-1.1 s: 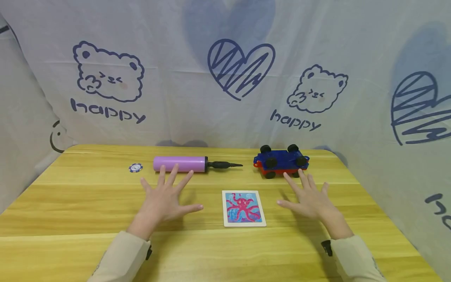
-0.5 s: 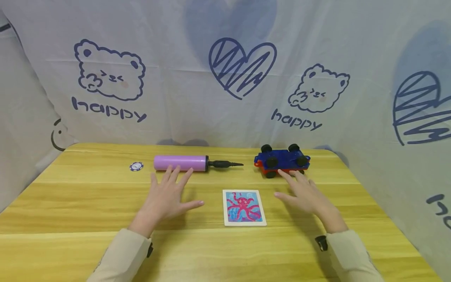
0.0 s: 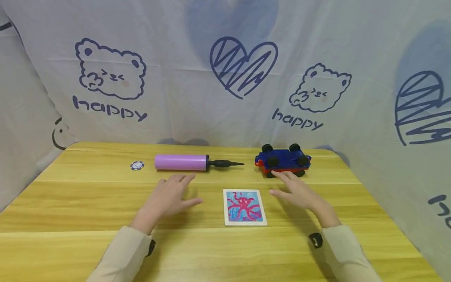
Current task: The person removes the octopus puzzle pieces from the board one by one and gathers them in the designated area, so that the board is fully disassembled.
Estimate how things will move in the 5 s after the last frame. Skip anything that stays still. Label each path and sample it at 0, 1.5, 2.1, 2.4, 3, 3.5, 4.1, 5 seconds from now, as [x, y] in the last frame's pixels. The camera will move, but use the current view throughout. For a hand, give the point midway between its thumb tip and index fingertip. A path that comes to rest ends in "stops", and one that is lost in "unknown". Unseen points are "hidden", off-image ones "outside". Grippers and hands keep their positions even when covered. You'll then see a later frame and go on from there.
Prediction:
left hand: [199, 184] [214, 188] [219, 187] [222, 186] [226, 186] [228, 188] [230, 192] [228, 196]
right hand: [267, 179] [244, 195] stops

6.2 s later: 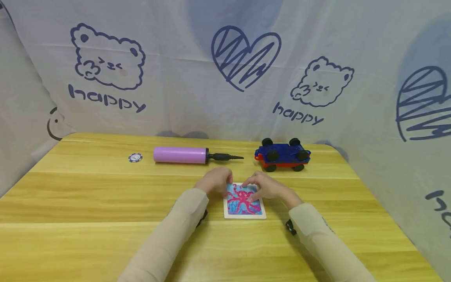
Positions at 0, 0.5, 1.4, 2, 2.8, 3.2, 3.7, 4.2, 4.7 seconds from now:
blue and pink jigsaw piece: [231, 189] [231, 188] [231, 186] [212, 182] [192, 179] [187, 183] stops
left hand: [227, 189] [229, 186] [228, 180] [212, 174] [194, 172] [188, 175] [185, 176] [187, 174] [199, 173]

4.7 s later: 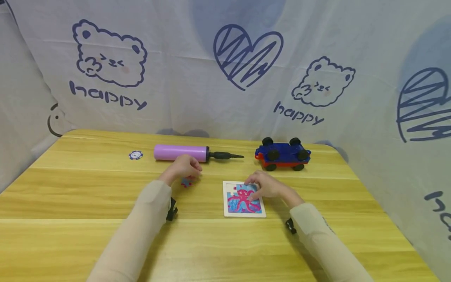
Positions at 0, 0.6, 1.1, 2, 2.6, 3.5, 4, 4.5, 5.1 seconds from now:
left hand: [200, 172] [218, 174] [231, 179] [235, 186] [236, 188] [236, 187] [239, 181] [239, 181] [238, 188]

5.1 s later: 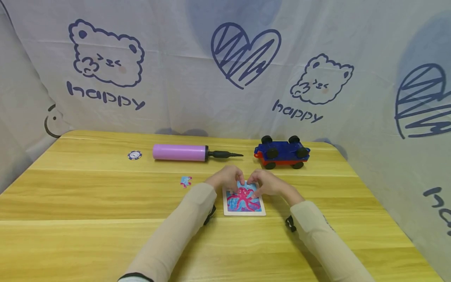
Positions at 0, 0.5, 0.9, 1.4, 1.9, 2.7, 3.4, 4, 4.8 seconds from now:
blue and pink jigsaw piece: [242, 185] [241, 185] [238, 183] [226, 177] [210, 177] [202, 179] stops
left hand: [238, 187] [237, 184] [233, 179] [222, 171] [208, 171] [198, 175] [198, 175] [209, 172] [227, 176]

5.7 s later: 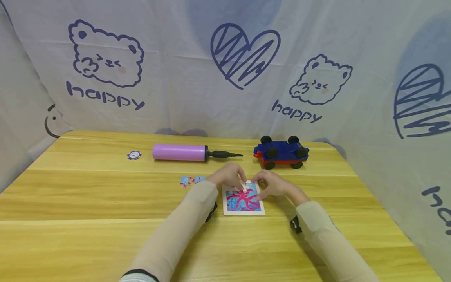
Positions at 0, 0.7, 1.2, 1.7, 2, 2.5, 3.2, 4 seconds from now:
blue and pink jigsaw piece: [252, 186] [252, 186] [252, 186] [251, 185] [252, 185] [251, 184] [242, 180] [219, 177]
left hand: [242, 184] [243, 186] [242, 187] [242, 185] [245, 181] [245, 180] [237, 174] [217, 170]

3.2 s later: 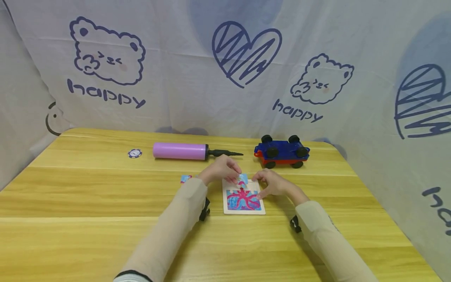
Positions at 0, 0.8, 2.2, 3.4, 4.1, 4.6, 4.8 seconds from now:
blue and pink jigsaw piece: [242, 179] [220, 175] [216, 181] hidden hidden hidden hidden
left hand: [238, 173] [217, 169] [220, 174] [230, 191] stops
right hand: [251, 186] [252, 186] [251, 187] [245, 193] stops

